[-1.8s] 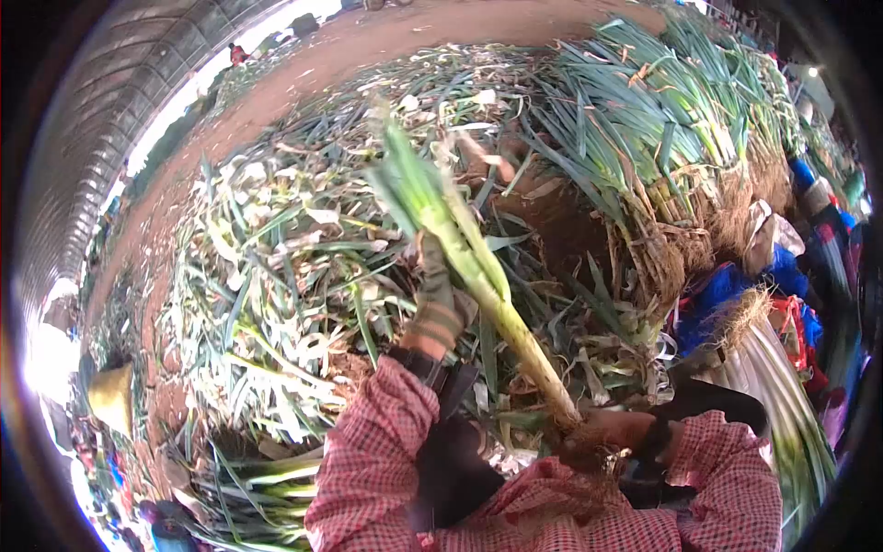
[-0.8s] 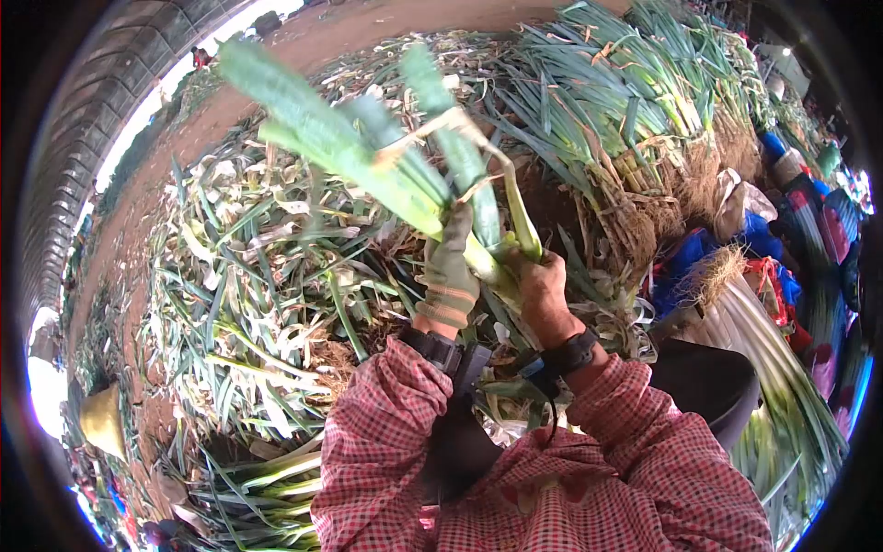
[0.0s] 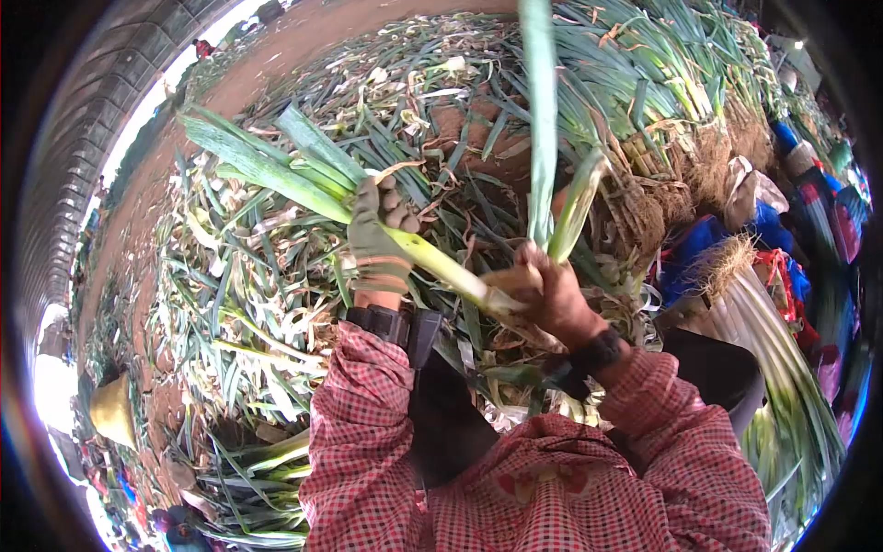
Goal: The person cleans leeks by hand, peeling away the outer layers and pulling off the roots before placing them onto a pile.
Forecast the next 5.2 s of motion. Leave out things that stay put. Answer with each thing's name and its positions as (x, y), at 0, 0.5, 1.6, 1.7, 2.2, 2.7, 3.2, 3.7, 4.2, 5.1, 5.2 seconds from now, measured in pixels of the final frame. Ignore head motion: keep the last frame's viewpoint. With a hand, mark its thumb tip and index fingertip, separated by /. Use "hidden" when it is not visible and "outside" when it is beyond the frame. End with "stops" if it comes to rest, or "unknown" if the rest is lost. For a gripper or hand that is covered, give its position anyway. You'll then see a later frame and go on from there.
thick leek with green leaves: (373, 225) (285, 283) (415, 200) (411, 207) (369, 243) (375, 274) (385, 255) (423, 233) (401, 242) (453, 215) (448, 215)
left hand: (364, 179)/(386, 182) (252, 254)/(262, 257) (424, 188)/(419, 176) (407, 181)/(400, 172) (316, 187)/(323, 199) (305, 228)/(316, 224) (297, 207)/(321, 203) (340, 174)/(369, 159) (271, 212)/(291, 215) (363, 158)/(386, 173) (353, 159)/(379, 171)
right hand: (529, 242)/(527, 261) (654, 348)/(651, 343) (477, 273)/(480, 263) (480, 291)/(484, 281) (612, 290)/(596, 268) (720, 389)/(712, 357) (601, 301)/(597, 261) (571, 253)/(575, 257) (672, 245)/(678, 248) (586, 298)/(594, 283) (584, 303)/(590, 292)

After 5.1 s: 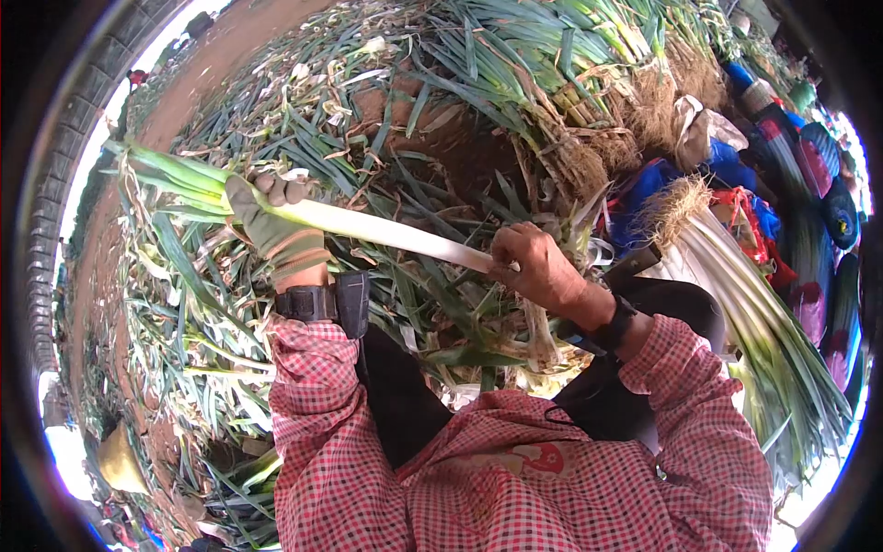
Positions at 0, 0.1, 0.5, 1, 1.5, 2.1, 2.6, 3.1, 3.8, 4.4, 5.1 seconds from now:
thick leek with green leaves: (324, 217) (323, 216) (329, 225) (316, 222) (337, 211) (330, 204) (304, 220) (306, 221) (299, 224) (296, 226) (340, 202)
left hand: (236, 181)/(257, 190) (232, 182)/(257, 187) (229, 184)/(248, 194) (211, 194)/(234, 202) (245, 182)/(265, 180) (220, 191)/(242, 198) (194, 203)/(217, 200) (204, 197)/(228, 182) (195, 206)/(220, 187) (193, 205)/(217, 190) (289, 157)/(298, 156)
right hand: (496, 272)/(501, 256) (496, 278)/(501, 265) (519, 277)/(524, 265) (577, 206)/(577, 179) (525, 257)/(522, 235) (559, 202)/(564, 206) (579, 205)/(568, 182) (502, 290)/(496, 282) (499, 285)/(492, 274) (500, 297)/(490, 287) (510, 201)/(508, 188)

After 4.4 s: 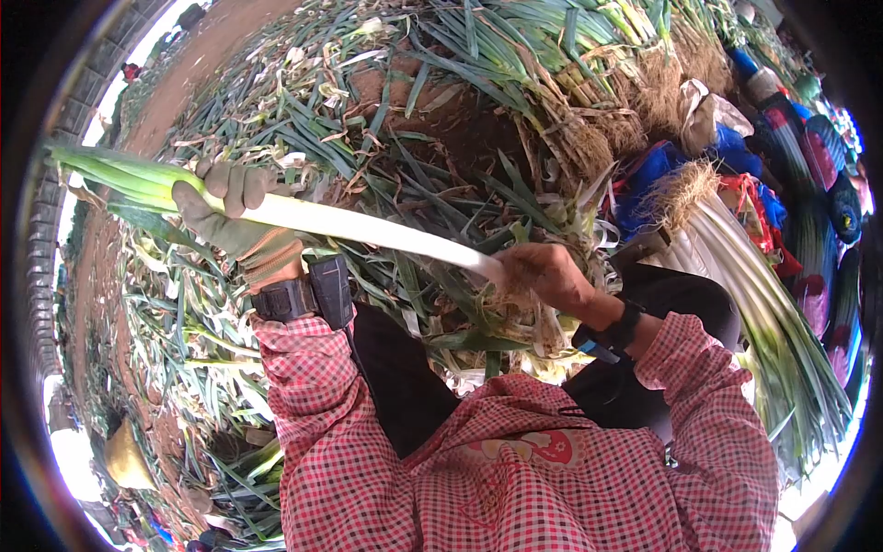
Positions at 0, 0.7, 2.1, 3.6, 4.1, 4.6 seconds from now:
thick leek with green leaves: (290, 213) (336, 184) (290, 206) (237, 462) (200, 519) outside
left hand: (179, 196)/(203, 179) (281, 139)/(291, 137) (210, 227)/(212, 205) (301, 539)/(348, 503) (181, 513)/(180, 501) outside
right hand: (507, 282)/(497, 271) (518, 181)/(515, 168) (506, 290)/(517, 278) (288, 216)/(275, 207) (595, 144)/(590, 138) (582, 217)/(583, 211)

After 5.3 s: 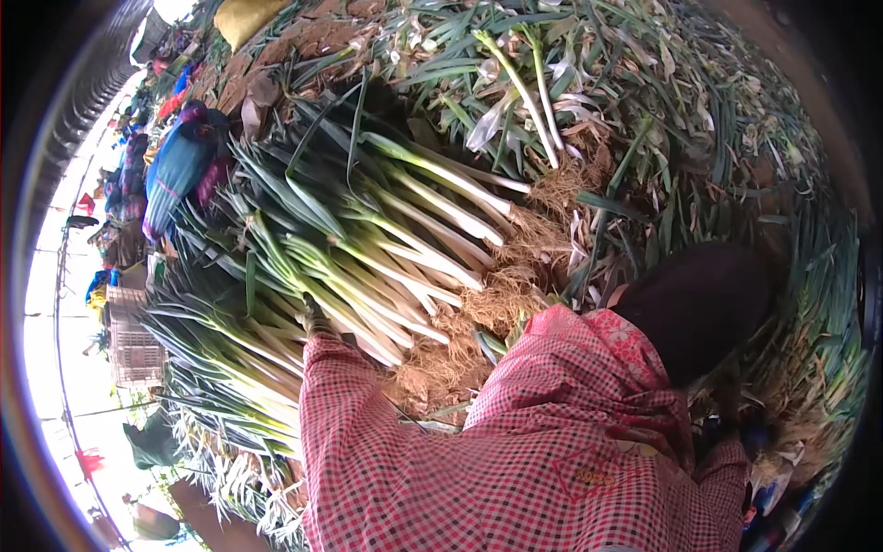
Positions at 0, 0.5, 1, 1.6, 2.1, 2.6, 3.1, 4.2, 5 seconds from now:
slender leek with green leaves: hidden hidden (782, 324) (785, 305) (829, 326) (801, 371) (805, 307) (816, 268) (772, 218)
left hand: (317, 294)/(311, 301) (705, 150)/(698, 116) (797, 270)/(786, 274) (800, 281)/(792, 286) (783, 257)/(779, 254) (798, 297)/(798, 317) (821, 266)/(822, 273) (824, 236)/(820, 220) (770, 181)/(776, 177)
right hand: (717, 384)/(718, 381) (690, 371)/(698, 360) (740, 356)/(741, 355) (752, 312)/(748, 314) (796, 360)/(799, 355) (739, 521)/(750, 511) (795, 327)/(799, 322) (796, 276)/(805, 278) (793, 307)/(789, 303)

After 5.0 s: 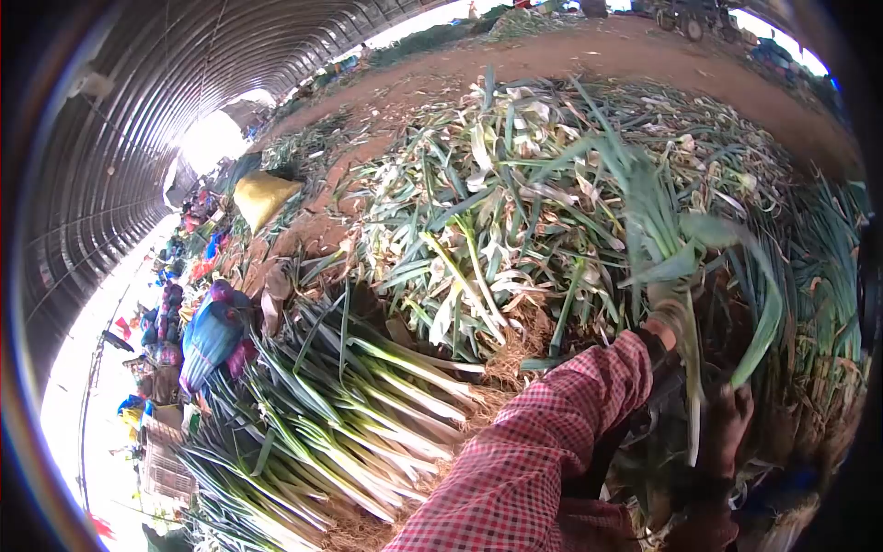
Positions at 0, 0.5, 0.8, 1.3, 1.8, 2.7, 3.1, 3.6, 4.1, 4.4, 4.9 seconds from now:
slender leek with green leaves: (683, 310) (704, 301) (710, 306) (717, 296) (719, 294) (746, 345) (750, 343) (773, 324) (784, 355) (761, 334) (765, 355)
left hand: (676, 270)/(683, 261) (689, 283)/(697, 282) (706, 278)/(724, 279) (732, 309)/(729, 298) (734, 303)/(744, 298) (753, 336)/(761, 340) (757, 325)/(766, 313) (774, 331)/(766, 324) (748, 454)/(744, 446) (767, 322)/(768, 308) (764, 314)/(765, 328)
right hand: (728, 387)/(725, 384) (712, 380)/(735, 355) (701, 346)/(703, 336) (717, 366)/(700, 383) (711, 376)/(702, 379) (723, 417)/(727, 405) (734, 401)/(745, 390) (751, 397)/(767, 383) (763, 403)/(792, 373) (755, 424)/(787, 384) (754, 385)/(786, 351)

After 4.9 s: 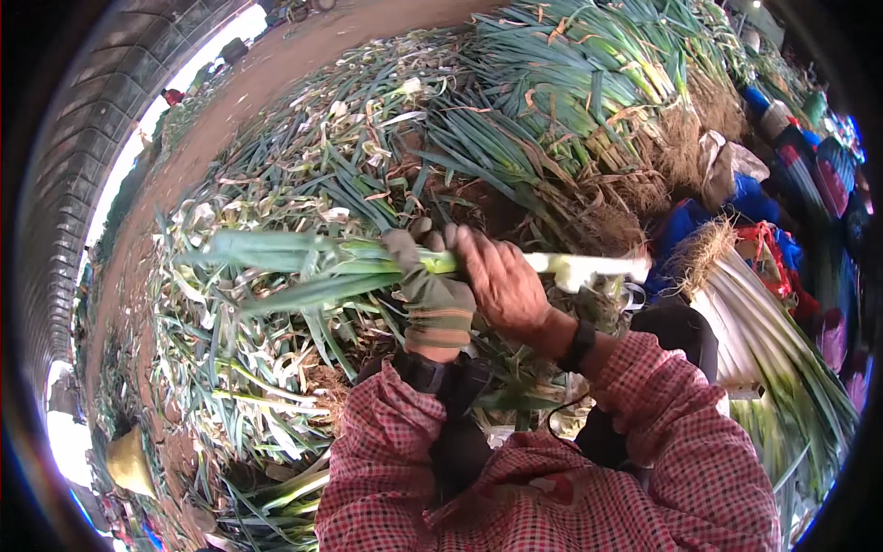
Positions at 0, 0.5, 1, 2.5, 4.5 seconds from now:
slender leek with green leaves: (439, 262) (439, 243) (406, 265) (377, 280) (316, 309)
left hand: (398, 233)/(427, 233) (398, 214)/(424, 199) (345, 236)/(372, 223) (348, 239)/(364, 226) (256, 301)/(271, 304)
right hand: (477, 280)/(465, 229) (458, 280)/(465, 260) (507, 254)/(497, 248) (441, 314)/(441, 295) (619, 289)/(611, 270)

